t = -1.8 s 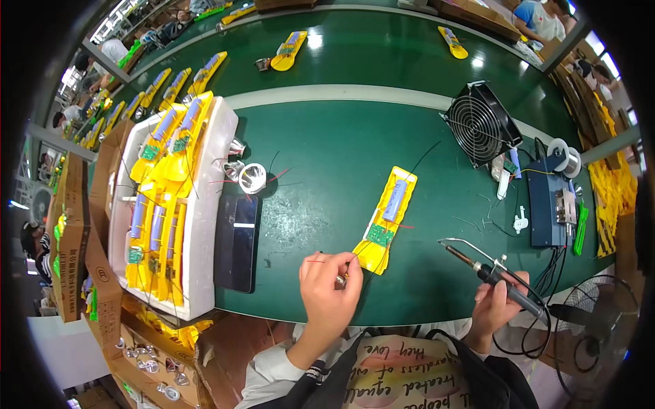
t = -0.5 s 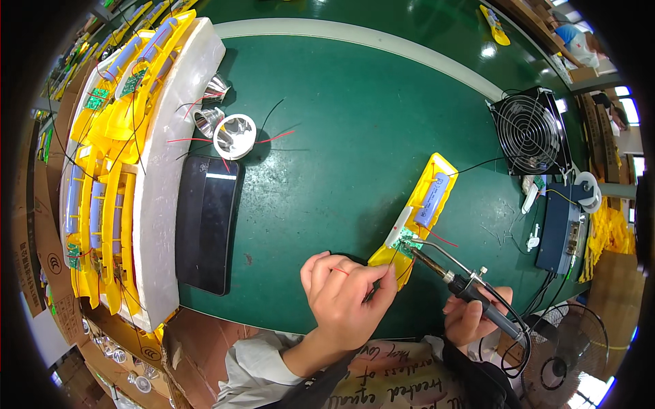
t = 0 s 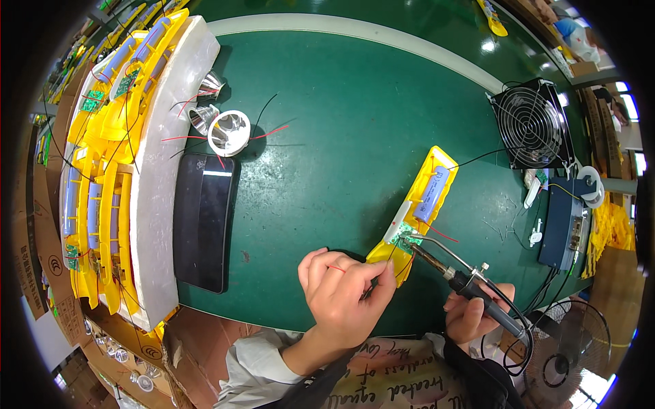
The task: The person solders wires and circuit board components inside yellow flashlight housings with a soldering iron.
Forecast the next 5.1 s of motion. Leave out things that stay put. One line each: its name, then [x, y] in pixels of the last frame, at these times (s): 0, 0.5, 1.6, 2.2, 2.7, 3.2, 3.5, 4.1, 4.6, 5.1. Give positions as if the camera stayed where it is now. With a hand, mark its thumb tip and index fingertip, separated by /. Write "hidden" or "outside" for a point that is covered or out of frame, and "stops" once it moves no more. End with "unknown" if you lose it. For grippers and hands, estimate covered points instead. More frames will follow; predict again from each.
soldering iron: [473, 290] [473, 293] [498, 292] [483, 300] [477, 295] [479, 295] [483, 297] [483, 288] [482, 284] [495, 290]
silver reflector with wires: [367, 289] [367, 288] hidden [379, 295] [380, 289] [381, 289] [381, 289] [385, 295] stops
left hand: [384, 265]/[380, 271] [383, 264]/[379, 270] [376, 282]/[369, 281] [386, 258]/[382, 261] [391, 264]/[387, 266] unknown
right hand: [476, 301]/[485, 283] [474, 307]/[485, 290] [496, 288]/[504, 282] [485, 305]/[492, 290] [480, 299]/[488, 286] [481, 298]/[492, 288] [483, 302]/[495, 290] [478, 286]/[490, 279] [484, 280]/[492, 274] [501, 289]/[505, 281]

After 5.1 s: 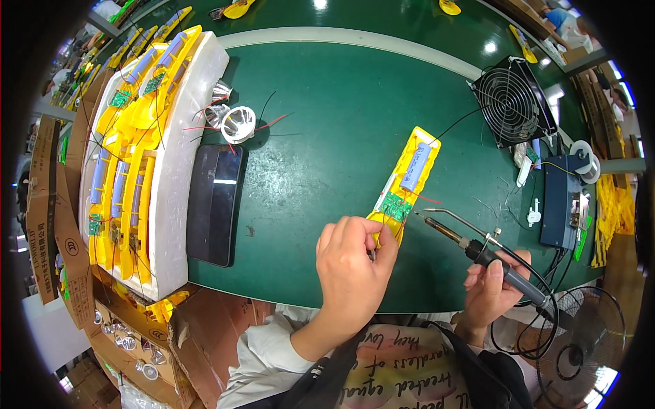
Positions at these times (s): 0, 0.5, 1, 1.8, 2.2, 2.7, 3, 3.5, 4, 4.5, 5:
soldering iron: [491, 262] [518, 268] [522, 252] [534, 249] [529, 271] [526, 280] [515, 265] [512, 252] [503, 292] [469, 264] [467, 261]
yellow flashlight housing: [405, 186] [408, 148] outside outside stops
yellow flashlight housing: [449, 5] [449, 5] [449, 5] [398, 107] [386, 193] stops
silver reflector with wires: [372, 254] hidden hidden [336, 3] stops
silver reflector with wires: [238, 124] [238, 124] [238, 124] [238, 124] [242, 110] [209, 114] [259, 178] [321, 251] [344, 257] [352, 262] [349, 262]
left hand: [382, 231]/[375, 236] [381, 196]/[362, 171] [373, 1]/outside [402, 161]/[391, 144] [231, 97]/[206, 90] [228, 107]/[210, 99] [337, 231]/[336, 221] [343, 238]/[338, 234] [364, 243]/[360, 240] [367, 240]/[362, 236] [367, 239]/[362, 235]
right hand: [496, 260]/[501, 254] [518, 263]/[520, 258] [525, 249]/[524, 246] [540, 248]/[533, 251] [533, 268]/[527, 269] [528, 274]/[529, 270] [518, 261]/[519, 257] [512, 247]/[518, 246] [508, 296]/[512, 284] [470, 262]/[480, 256] [470, 259]/[480, 253]

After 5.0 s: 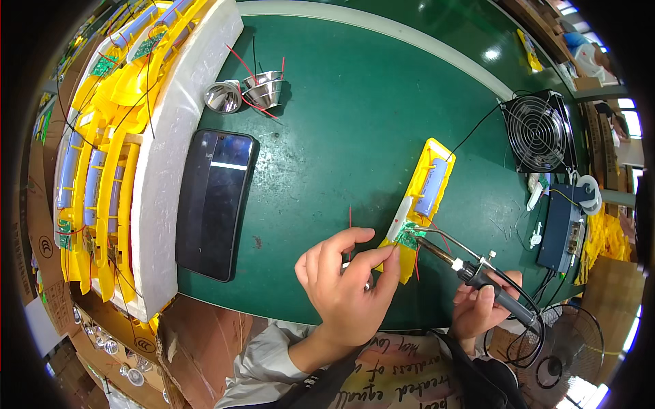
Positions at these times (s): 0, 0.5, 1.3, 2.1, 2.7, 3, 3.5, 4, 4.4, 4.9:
soldering iron: [483, 283] [481, 282] [491, 294] [510, 295] [503, 290] [506, 291] [510, 313] [482, 315] [466, 309] [462, 308]
yellow flashlight housing: [420, 208] [420, 208] [420, 208] [399, 236] [391, 241] stops
silver reflector with wires: [360, 274] [360, 277] [359, 277] [324, 278] [309, 280] [314, 278] [300, 274] hidden hidden hidden
left hand: [387, 255]/[384, 251] [385, 256]/[384, 252] [385, 256]/[384, 252] [343, 262]/[343, 262] [311, 255]/[312, 250] [309, 245]/[305, 246] [322, 257]/[319, 254] [354, 276]/[347, 273] [356, 279]/[354, 275] [356, 282]/[355, 280]
right hand: [488, 284]/[494, 276] [488, 287]/[493, 273] [495, 299]/[501, 282] [515, 296]/[518, 291] [504, 285]/[510, 283] [508, 288]/[513, 282] [515, 314]/[519, 304] [486, 324]/[496, 303] [467, 314]/[483, 297] [463, 313]/[478, 298]

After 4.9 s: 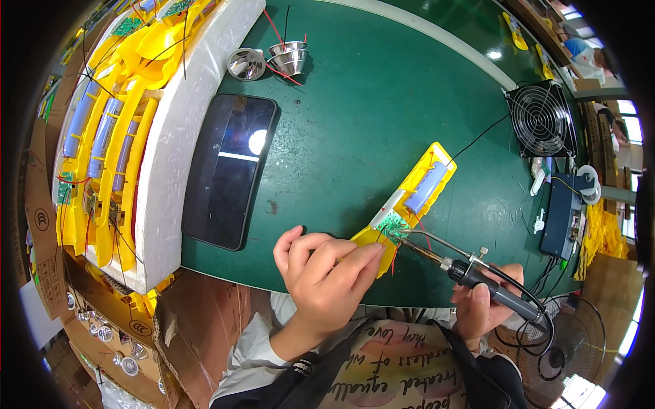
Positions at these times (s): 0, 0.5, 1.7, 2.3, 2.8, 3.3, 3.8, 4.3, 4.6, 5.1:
soldering iron: [477, 280] [476, 281] [487, 284] [506, 294] [533, 263] [531, 230] [533, 245] [536, 272] [531, 271] [526, 271]
yellow flashlight housing: [410, 204] [410, 204] [410, 204] [413, 209] [424, 15] outside stops
yellow flashlight housing: [176, 12] [176, 12] [176, 12] [176, 12] [176, 12] [176, 12] outside [454, 179] stops
silver reflector with wires: hidden hidden hidden [347, 273] [395, 78] outside stops
silver reflector with wires: [288, 59] [288, 59] [288, 59] [288, 59] [288, 59] [288, 59] [288, 59] [288, 59] [273, 64] [300, 39]
left hand: [371, 255]/[371, 250] [371, 257]/[373, 250] [365, 254]/[368, 249] [364, 257]/[358, 240] [406, 47]/[384, 33] outside [207, 6]/outside [439, 194]/[426, 156] [281, 46]/[263, 41] [307, 48]/[305, 43]
right hand: [479, 283]/[491, 271] [479, 283]/[490, 272] [490, 289]/[502, 275] [515, 296]/[515, 284] [533, 259]/[533, 254] [540, 235]/[537, 237] [537, 243]/[536, 240] [538, 268]/[537, 264] [534, 267]/[533, 262] [528, 265]/[529, 262]

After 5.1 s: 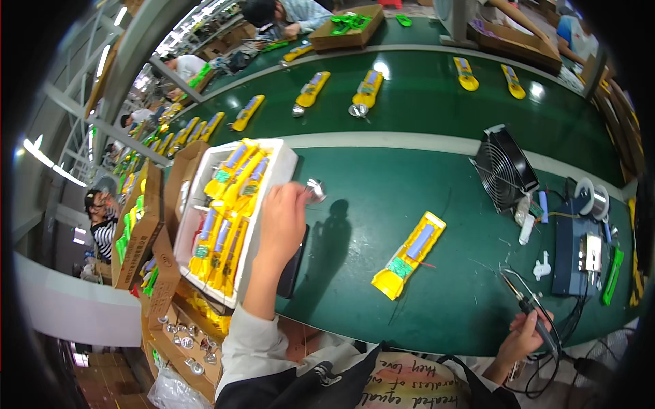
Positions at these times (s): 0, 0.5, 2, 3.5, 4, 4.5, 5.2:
soldering iron: [534, 318] [513, 313] [455, 308] [531, 316] [520, 312] [480, 325] [456, 312]
silver reflector with wires: [294, 200] [354, 299] [364, 287] [355, 290] [368, 297] [381, 305] [381, 309]
left hand: [304, 198]/[302, 197] [368, 290]/[368, 289] [389, 287]/[385, 283] [364, 302]/[366, 295] [368, 296]/[366, 293] [388, 289]/[386, 287] [391, 294]/[388, 291]
right hand: [534, 311]/[537, 307] [512, 306]/[518, 303] [451, 310]/[469, 303] [531, 310]/[536, 307] [519, 307]/[525, 304] [477, 326]/[491, 318] [452, 313]/[468, 306]

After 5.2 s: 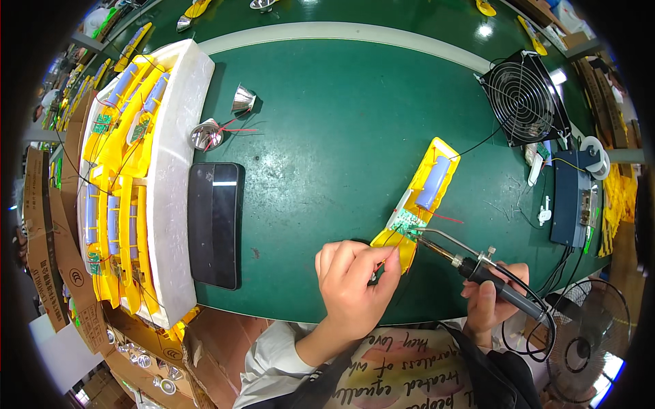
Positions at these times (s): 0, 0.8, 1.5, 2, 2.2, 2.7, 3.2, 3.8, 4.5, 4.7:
soldering iron: [485, 276] [482, 280] [482, 277] [484, 277] [497, 282] [531, 278] [539, 261] [538, 240] [549, 265] [538, 267]
yellow flashlight housing: [421, 203] [421, 203] [421, 203] [421, 203] [421, 203] [427, 200] outside stops
yellow flashlight housing: [485, 7] [485, 7] [485, 7] [485, 7] [485, 7] [485, 7] [485, 7] outside [385, 201] [385, 201]
silver reflector with wires: [375, 274] [376, 274] [375, 275] [375, 275] [373, 276] hidden hidden [289, 5] stops
left hand: [390, 256]/[389, 253] [388, 253]/[387, 253] [386, 252]/[386, 254] [386, 253]/[386, 254] [384, 252]/[384, 254] [418, 235]/[390, 199] [319, 1]/outside outside [359, 229]/[337, 209] [229, 135]/[223, 119]
right hand: [484, 280]/[497, 268] [478, 288]/[496, 274] [478, 282]/[495, 270] [482, 281]/[499, 270] [497, 286]/[509, 273] [536, 280]/[536, 270] [538, 258]/[539, 253] [542, 241]/[537, 246] [552, 265]/[550, 261] [541, 270]/[541, 264]

